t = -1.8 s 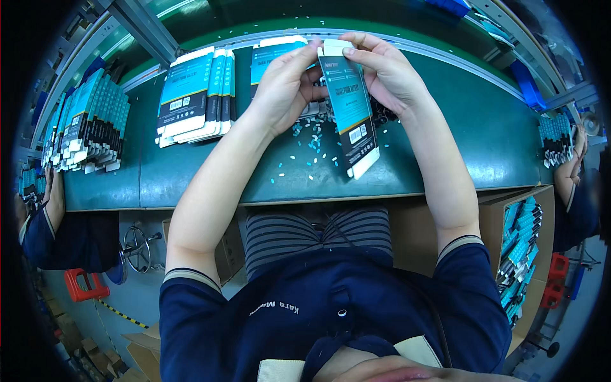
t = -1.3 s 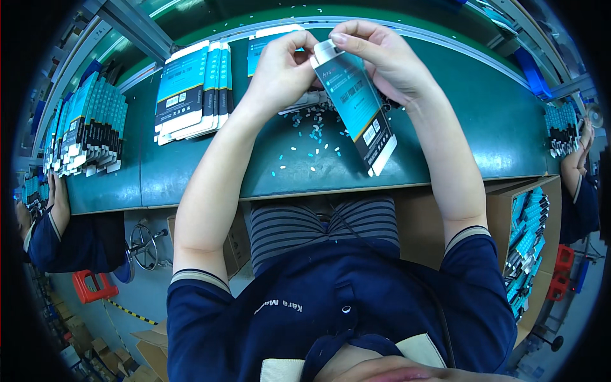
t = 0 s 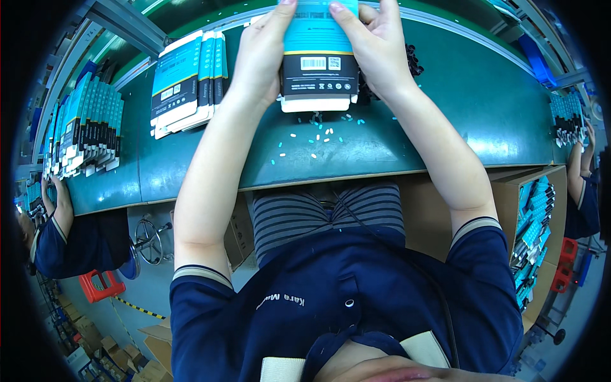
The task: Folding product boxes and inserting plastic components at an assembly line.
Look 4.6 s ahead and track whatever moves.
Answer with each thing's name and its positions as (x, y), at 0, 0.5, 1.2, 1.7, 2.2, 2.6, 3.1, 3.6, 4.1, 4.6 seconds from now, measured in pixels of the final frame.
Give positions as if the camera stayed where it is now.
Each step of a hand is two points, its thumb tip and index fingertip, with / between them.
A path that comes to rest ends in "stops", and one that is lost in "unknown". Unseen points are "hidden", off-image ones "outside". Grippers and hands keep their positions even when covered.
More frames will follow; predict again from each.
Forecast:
teal and black battery box: (319, 50) (330, 71) (331, 79) (408, 37) (446, 66) stops
teal and black battery box: (259, 35) (259, 35) (259, 35) (259, 35) (288, 57) (280, 38) (336, 61) (346, 85) stops
left hand: (285, 3)/(303, 5) (288, 9)/(297, 4) (292, 17)/(290, 19) (275, 1)/(251, 0) (289, 49)/(251, 13) (258, 14)/(245, 4) (309, 35)/(314, 27) (341, 43)/(341, 41) (342, 50)/(348, 33) (343, 52)/(349, 37)
right hand: (334, 8)/outside (345, 2)/(340, 4) (335, 7)/(342, 15) (410, 4)/outside (421, 37)/(418, 32) (418, 42)/(415, 37) outside/(375, 5) (348, 20)/(346, 17) (346, 27)/(345, 18) (345, 27)/(344, 21)

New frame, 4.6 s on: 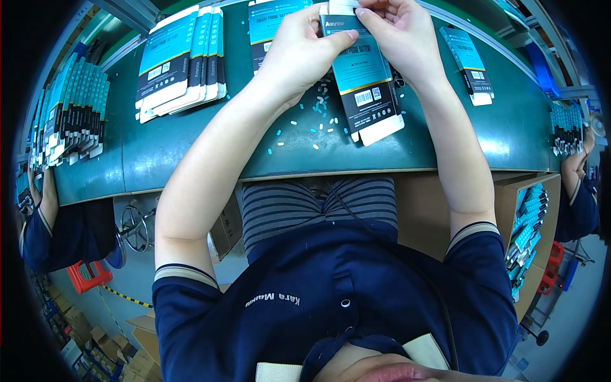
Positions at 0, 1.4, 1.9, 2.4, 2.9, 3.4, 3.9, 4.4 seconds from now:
teal and black battery box: (362, 74) (372, 77) (373, 89) (347, 67) (331, 32) (344, 50) (348, 66) (350, 69)
left hand: (355, 37)/(363, 21) outside (349, 23)/(349, 21) (367, 4)/(379, 33) outside outside outside outside
right hand: (360, 10)/(359, 4) outside (361, 11)/(354, 4) outside (341, 7)/(327, 43) outside outside outside

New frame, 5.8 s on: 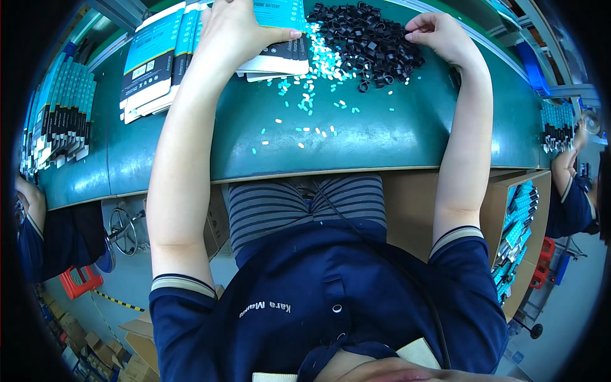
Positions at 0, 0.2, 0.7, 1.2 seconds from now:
teal and black battery box: (279, 31) (277, 29) (270, 20) (345, 55)
left hand: (287, 34)/outside (285, 33)/outside outside (340, 16)/(346, 3)
right hand: (409, 38)/(411, 30) (411, 32)/(412, 27) outside outside

